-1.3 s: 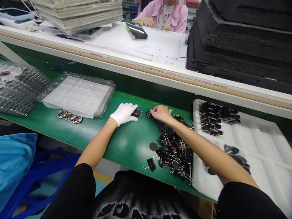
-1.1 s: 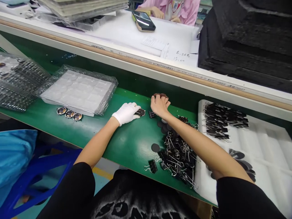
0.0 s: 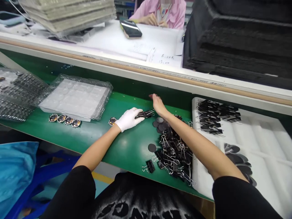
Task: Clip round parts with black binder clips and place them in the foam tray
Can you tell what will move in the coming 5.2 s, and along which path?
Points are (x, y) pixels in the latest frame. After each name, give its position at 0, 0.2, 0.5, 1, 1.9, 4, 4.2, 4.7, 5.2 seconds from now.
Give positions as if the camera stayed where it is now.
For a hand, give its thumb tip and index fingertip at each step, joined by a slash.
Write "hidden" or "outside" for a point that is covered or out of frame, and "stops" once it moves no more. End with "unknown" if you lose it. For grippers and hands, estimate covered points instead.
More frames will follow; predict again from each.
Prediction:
round watch case with black disc and clip: (143, 114) (146, 113) (158, 124) (245, 117) (226, 118) hidden hidden hidden hidden
black binder clip: (147, 114) (150, 112) (162, 124) (251, 120) (231, 119) hidden hidden hidden hidden
round metal watch case: (113, 122) (113, 122) (113, 122) (113, 122) (113, 122) (143, 118) (144, 118) (144, 116) (141, 116)
black binder clip: hidden hidden hidden hidden hidden hidden hidden (167, 127) (148, 115)
left hand: (143, 117)/(143, 112) (142, 110)/(143, 117) (156, 115)/(154, 124) (146, 126)/(147, 123) (147, 125)/(147, 122) (149, 122)/(144, 114) (149, 119)/(145, 113) (147, 116)/(145, 114) (142, 119)/(139, 114)
right hand: (152, 96)/(148, 98) (149, 114)/(148, 109) (162, 126)/(162, 125) (253, 122)/(251, 118) (233, 122)/(232, 118) unknown

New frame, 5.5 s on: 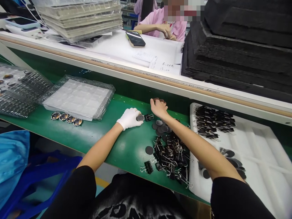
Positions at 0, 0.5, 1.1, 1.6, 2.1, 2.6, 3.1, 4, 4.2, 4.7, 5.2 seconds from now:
black binder clip: (148, 117) (148, 119) (147, 118) (144, 116) (138, 116) (133, 117) (133, 115) (138, 115) stops
black binder clip: hidden hidden hidden hidden (163, 131) (148, 117) (146, 117) stops
left hand: (142, 122)/(140, 116) (142, 122)/(140, 117) (145, 122)/(143, 117) (145, 124)/(137, 114) (141, 127)/(141, 113) (136, 121)/(134, 115) (136, 119)/(133, 113) (139, 119)/(140, 112) stops
right hand: (150, 100)/(152, 103) (151, 102)/(151, 103) (153, 102)/(153, 104) (152, 109)/(147, 108) (164, 136)/(163, 134) (148, 114)/(145, 112) (145, 99)/(145, 101) (151, 102)/(151, 103) stops

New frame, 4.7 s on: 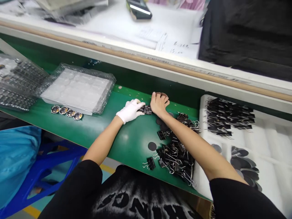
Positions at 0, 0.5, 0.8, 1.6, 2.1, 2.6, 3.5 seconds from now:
round metal watch case: (147, 110) (146, 110) (145, 110) (172, 129) (218, 140) (235, 157) (244, 125)
black round disc: (147, 109) (146, 110) (145, 109) (172, 128) (218, 139) (235, 156) (245, 124)
black binder clip: (143, 109) (142, 109) (141, 109) (167, 127) (211, 135) (229, 153) (238, 122)
black binder clip: (149, 110) (149, 110) (147, 110) (178, 132) (226, 145) (242, 162) (250, 127)
left hand: (143, 113)/(144, 105) (142, 113)/(143, 105) (142, 113)/(143, 105) (172, 112)/(156, 131) (198, 127)/(195, 120) (233, 161)/(222, 156) (151, 112)/(148, 106)
right hand: (154, 93)/(155, 94) (154, 94)/(154, 94) (153, 94)/(153, 94) (178, 137)/(174, 130) (237, 151)/(225, 145) (246, 170)/(228, 156) (250, 129)/(248, 125)

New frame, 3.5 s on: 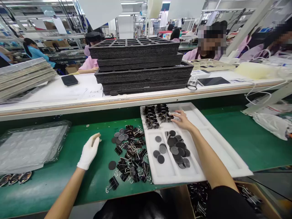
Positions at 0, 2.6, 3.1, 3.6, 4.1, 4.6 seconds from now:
round metal watch case: (26, 177) (101, 153) (101, 146) (101, 140) stops
round metal watch case: (15, 179) (92, 149) hidden hidden hidden hidden
round metal watch case: (4, 180) (86, 155) (85, 152) hidden hidden hidden
black round disc: hidden hidden (146, 142) (107, 139) (101, 139) (102, 139)
left hand: (99, 138)/(100, 134) (97, 155)/(88, 142) (111, 139)/(107, 136) (104, 142)/(101, 138) stops
right hand: (170, 119)/(170, 117) (174, 144)/(170, 144) (144, 137)/(145, 139) (107, 139)/(105, 138) (101, 138)/(104, 135) (114, 148)/(118, 148)

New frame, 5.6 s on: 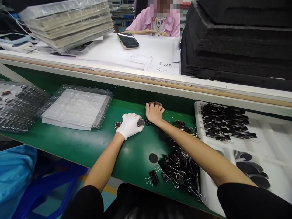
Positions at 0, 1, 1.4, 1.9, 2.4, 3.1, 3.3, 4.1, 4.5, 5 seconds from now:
round metal watch case: (141, 123) (143, 122) (145, 122) (150, 125) (143, 118) (143, 120) (146, 123) (150, 121) (150, 120) (153, 129)
black round disc: (141, 122) (143, 122) (145, 121) (150, 125) (143, 118) (143, 120) (146, 122) (150, 121) (150, 119) (153, 127)
black binder clip: (148, 122) (147, 122) (144, 119) (145, 123) (138, 117) (138, 120) (141, 124) (145, 122) (145, 120) (147, 127)
black binder clip: hidden hidden hidden (174, 160) (152, 120) (152, 122) (153, 122) (153, 121) (153, 120) (158, 128)
left hand: (141, 126)/(140, 120) (146, 126)/(144, 120) (147, 126)/(146, 115) (147, 127)/(148, 118) (138, 121)/(139, 113) (138, 124)/(137, 119) (141, 126)/(139, 121) (145, 126)/(143, 120) (144, 123)/(144, 118) (144, 119)/(142, 134)
right hand: (148, 103)/(149, 104) (151, 103)/(153, 103) (162, 152)/(165, 149) (175, 158)/(170, 156) (153, 117)/(152, 116) (151, 105)/(150, 105) (153, 105)/(153, 104) (155, 104)/(154, 104) (153, 100)/(151, 101) (157, 132)/(159, 130)

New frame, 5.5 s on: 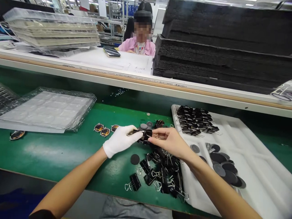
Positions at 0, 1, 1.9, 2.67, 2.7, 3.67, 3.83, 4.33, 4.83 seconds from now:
round metal watch case: (144, 136) (198, 133) (199, 132) (184, 128) (185, 130) (216, 129) (216, 132) (216, 132) hidden
black round disc: (144, 135) (187, 131) (188, 130) (176, 126) (177, 128) (212, 128) (212, 129) hidden hidden
black binder clip: (140, 136) (194, 131) (195, 130) (180, 127) (181, 128) (212, 128) (211, 131) (211, 131) hidden
black binder clip: (148, 136) (205, 134) (205, 134) (189, 129) (192, 131) (221, 130) (220, 133) (220, 133) hidden
left hand: (140, 131)/(137, 137) (188, 127)/(175, 133) (189, 126)/(176, 133) (184, 125)/(169, 129) (183, 127)/(169, 129) (143, 134)/(144, 128) (141, 136)/(143, 130) (103, 137)/(102, 123) (119, 134)/(118, 125)
right hand: (148, 138)/(149, 137) (213, 116)/(194, 133) (213, 117)/(194, 133) (185, 127)/(179, 128) (183, 131)/(179, 127) (215, 132)/(216, 126) (230, 135)/(228, 129) (232, 146)/(230, 137) (195, 174)/(190, 162)

